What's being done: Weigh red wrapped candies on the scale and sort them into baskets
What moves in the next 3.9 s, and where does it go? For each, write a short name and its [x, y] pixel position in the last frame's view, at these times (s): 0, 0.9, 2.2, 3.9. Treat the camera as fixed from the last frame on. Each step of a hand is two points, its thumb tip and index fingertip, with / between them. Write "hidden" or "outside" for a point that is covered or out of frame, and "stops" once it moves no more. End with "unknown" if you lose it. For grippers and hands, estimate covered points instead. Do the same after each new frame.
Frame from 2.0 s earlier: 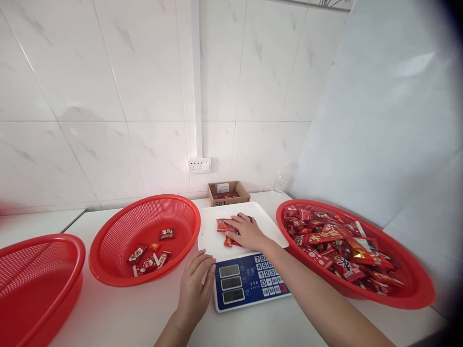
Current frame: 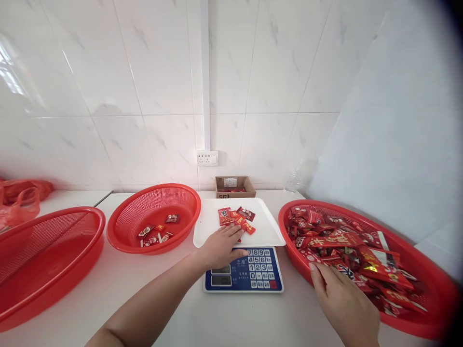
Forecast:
left hand: [249, 254]/[247, 231] [256, 232]/[251, 212] [257, 235]/[253, 217] unknown

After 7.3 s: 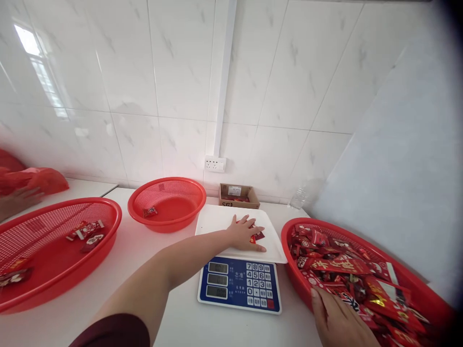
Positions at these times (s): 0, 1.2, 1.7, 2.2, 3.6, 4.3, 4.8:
handful of red and orange wrapped candies: [253, 235] [210, 199] [166, 205] hidden [162, 212] stops
handful of small red wrapped candies: hidden hidden hidden hidden [347, 278] [376, 257] [245, 227]
left hand: [265, 250]/[265, 228] [219, 200]/[212, 201] [180, 194]/[173, 197] [180, 196]/[179, 197] [189, 246]/[191, 246] stops

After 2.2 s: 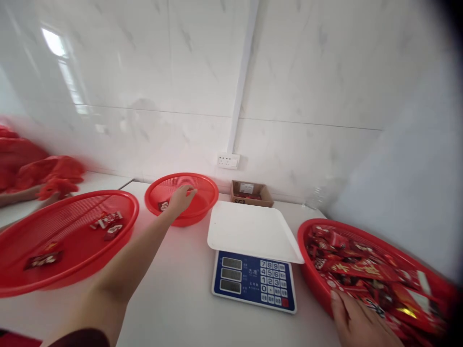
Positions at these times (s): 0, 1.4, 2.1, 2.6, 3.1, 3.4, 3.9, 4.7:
handful of small red wrapped candies: hidden [368, 283] [405, 263] [259, 224] [247, 219] [246, 220] [245, 219] [241, 213]
left hand: [194, 191]/[192, 192] [204, 240]/[205, 240] [205, 241]/[206, 242] [203, 240]/[206, 242] [204, 242]/[209, 244] [204, 241]/[208, 244] [205, 242]/[208, 244] [208, 246]/[208, 243]
right hand: [332, 299]/[333, 292] [355, 285]/[354, 263] [393, 261]/[386, 252] [254, 223]/[254, 218] [248, 212]/[252, 205] [255, 211]/[261, 209] [250, 228]/[252, 226] [391, 293]/[389, 273]

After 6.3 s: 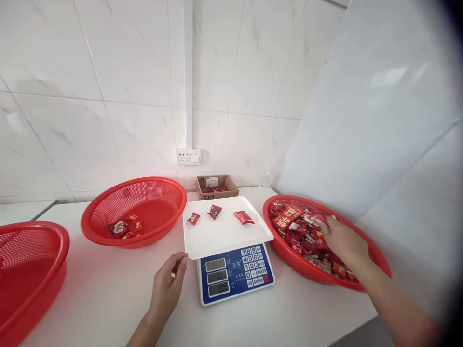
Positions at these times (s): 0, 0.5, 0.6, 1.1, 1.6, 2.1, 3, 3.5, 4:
red and white wrapped candies: [317, 223] [284, 210] [272, 211] [221, 228] stops
few red wrapped candies: hidden hidden hidden hidden hidden [299, 240] [233, 229] [230, 221] [227, 225]
right hand: [319, 218]/[319, 222] [289, 207]/[284, 208] [276, 207]/[271, 210] [236, 214]/[239, 224] [313, 217]/[314, 220] [301, 245]/[296, 242] [230, 209]/[230, 207] [187, 235]/[186, 223] [219, 243]/[214, 220]

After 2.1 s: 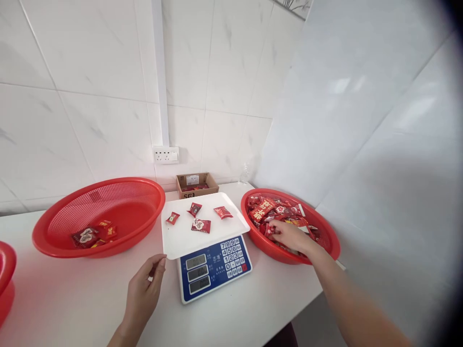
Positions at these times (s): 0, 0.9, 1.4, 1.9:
few red wrapped candies: [271, 229] [212, 226] [209, 218] [206, 222]
right hand: [273, 234]/[269, 231] [209, 206]/[210, 204] [165, 236]/[164, 224] [199, 241]/[194, 219]

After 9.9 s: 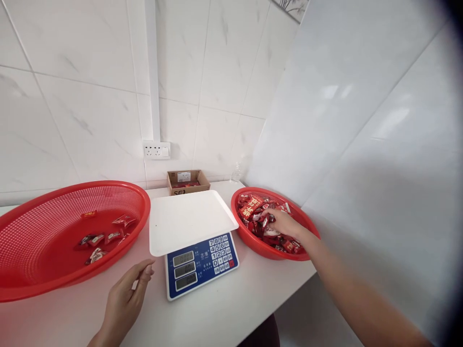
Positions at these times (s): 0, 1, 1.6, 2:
handful of red and cream wrapped candies: [268, 219] [260, 189] [188, 215] [192, 219]
right hand: [272, 225]/[261, 218] [251, 191]/[252, 182] [194, 200]/[195, 190] [198, 220]/[194, 214]

